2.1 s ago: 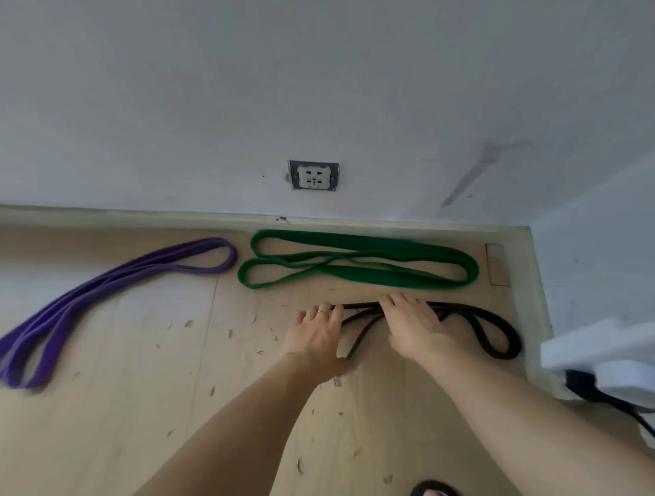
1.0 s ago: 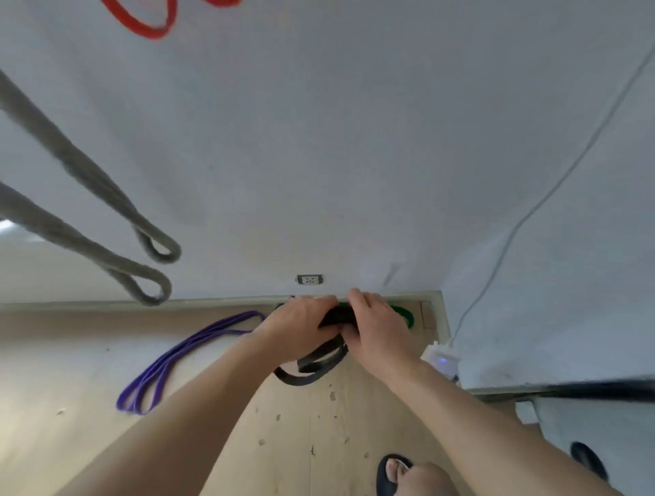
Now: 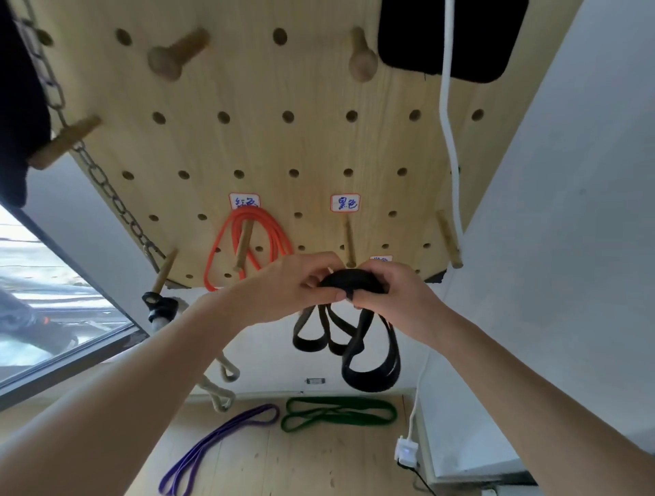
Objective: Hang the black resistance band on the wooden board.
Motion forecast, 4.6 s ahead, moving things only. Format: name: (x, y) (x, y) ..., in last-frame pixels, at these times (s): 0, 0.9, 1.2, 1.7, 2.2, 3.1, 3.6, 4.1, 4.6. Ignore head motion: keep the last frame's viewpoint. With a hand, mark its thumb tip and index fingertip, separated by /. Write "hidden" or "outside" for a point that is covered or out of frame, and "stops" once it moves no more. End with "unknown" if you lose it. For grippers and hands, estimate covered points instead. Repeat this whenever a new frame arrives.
black resistance band: (350, 284) (348, 205) (350, 216) (351, 218) (355, 219) (345, 221) (351, 210) (348, 226) (346, 227)
left hand: (342, 294)/(344, 289) (342, 208)/(342, 203) (337, 217)/(326, 209) (332, 221)/(336, 198) (334, 224)/(333, 199) (318, 227)/(316, 216) (328, 231)/(320, 233) (340, 261)/(328, 244) (341, 254)/(324, 243)
right hand: (346, 297)/(347, 291) (347, 213)/(354, 195) (349, 220)/(357, 209) (355, 223)/(357, 216) (356, 239)/(363, 220) (357, 244)/(359, 217) (365, 224)/(371, 202) (359, 239)/(364, 235) (356, 247)/(375, 240)

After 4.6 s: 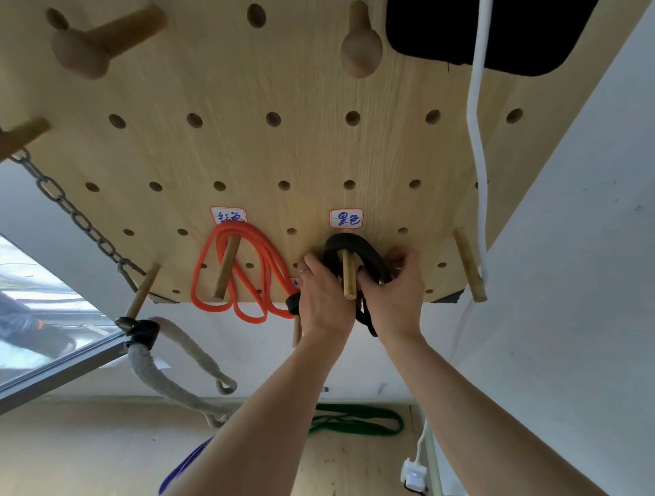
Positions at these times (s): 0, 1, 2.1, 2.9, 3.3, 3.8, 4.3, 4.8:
black resistance band: (348, 243) (344, 245) (356, 241) (360, 245) (360, 247) (343, 234) stops
left hand: (341, 274)/(323, 260) (337, 262)/(310, 257) (342, 232)/(348, 226) (336, 237)/(349, 231) (327, 254)/(349, 232) (354, 282)/(313, 274) (317, 280)/(302, 267) (348, 292)/(313, 274)
right hand: (358, 267)/(382, 259) (351, 280)/(381, 276) (361, 261)/(376, 257) (381, 285)/(386, 271) (352, 293)/(383, 274) (352, 286)/(382, 274) (365, 292)/(387, 276) (351, 293)/(374, 284)

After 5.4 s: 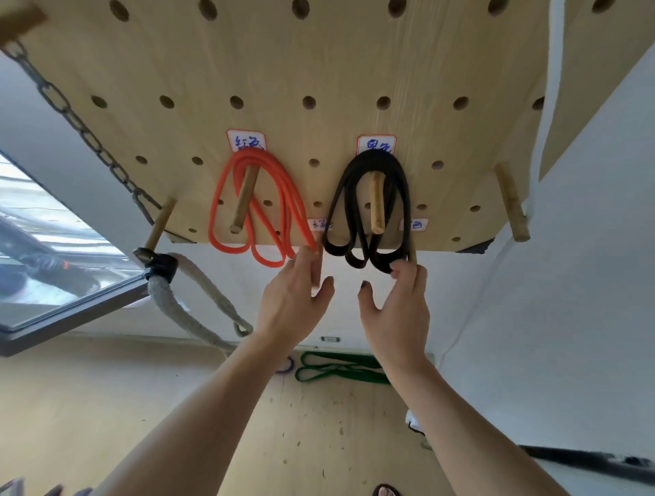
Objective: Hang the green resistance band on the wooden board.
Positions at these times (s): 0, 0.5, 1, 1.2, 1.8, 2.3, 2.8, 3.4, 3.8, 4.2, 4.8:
green resistance band: (346, 368) (346, 368) (346, 368) (346, 368) (346, 368) (351, 363) (350, 369) (355, 362) (398, 323) (404, 277) (395, 272)
left hand: (326, 276)/(312, 273) (307, 388)/(304, 367) (326, 390)/(329, 365) (330, 387)/(335, 363) (339, 371)/(341, 353) (332, 366)/(339, 354) (339, 373)/(341, 365) (351, 375)/(342, 361) (395, 341)/(388, 321) (410, 290)/(404, 274) (395, 279)/(391, 266)
right hand: (363, 285)/(389, 266) (343, 402)/(352, 375) (354, 385)/(354, 360) (354, 383)/(356, 354) (355, 380)/(356, 353) (360, 371)/(359, 357) (358, 372)/(357, 367) (359, 370)/(358, 364) (415, 342)/(415, 332) (425, 289)/(427, 277) (416, 282)/(419, 275)

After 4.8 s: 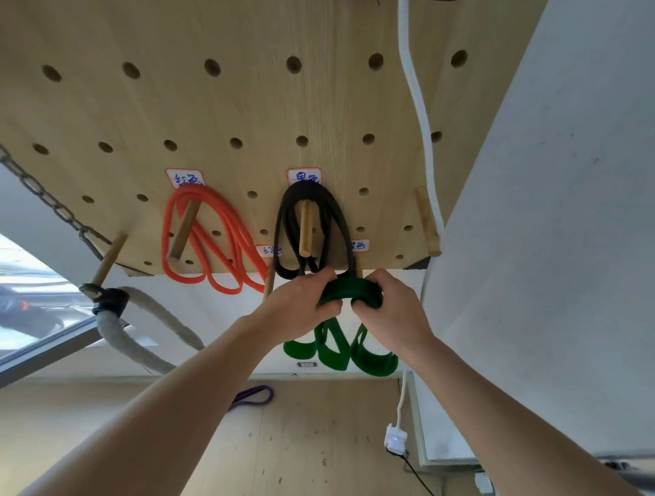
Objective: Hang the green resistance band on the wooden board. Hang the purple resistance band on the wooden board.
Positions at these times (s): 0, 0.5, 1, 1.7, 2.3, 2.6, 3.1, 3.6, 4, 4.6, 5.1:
green resistance band: (350, 291) (279, 297) (280, 276) (279, 280) (277, 292) stops
purple resistance band: (251, 397) (251, 397) (251, 397) (251, 397) (251, 397) (251, 397) (216, 416) (213, 434) (216, 432) (340, 340) (360, 285)
left hand: (338, 299)/(336, 286) (264, 305)/(261, 296) (260, 278)/(252, 259) (249, 289)/(242, 273) (202, 433)/(200, 419) (216, 436)/(211, 409) (207, 419)/(207, 413) (214, 442)/(210, 437) (238, 434)/(236, 415) (338, 355)/(323, 332) (349, 289)/(346, 273)
right hand: (357, 300)/(359, 293) (282, 304)/(283, 297) (275, 283)/(278, 272) (284, 305)/(283, 266) (240, 423)/(244, 396) (232, 423)/(235, 393) (235, 399)/(233, 396) (244, 421)/(241, 413) (246, 427)/(251, 416) (353, 345)/(351, 341) (365, 304)/(367, 289)

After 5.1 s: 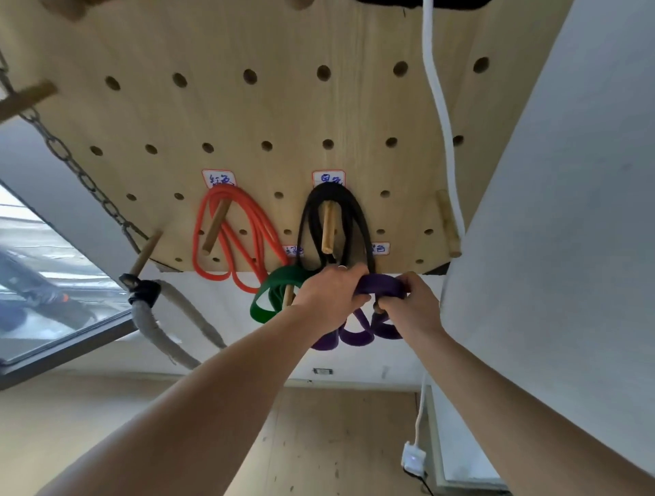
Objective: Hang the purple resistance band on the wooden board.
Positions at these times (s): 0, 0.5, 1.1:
right hand: (384, 305)/(386, 291) (391, 289)/(385, 275) (380, 293)/(379, 283)

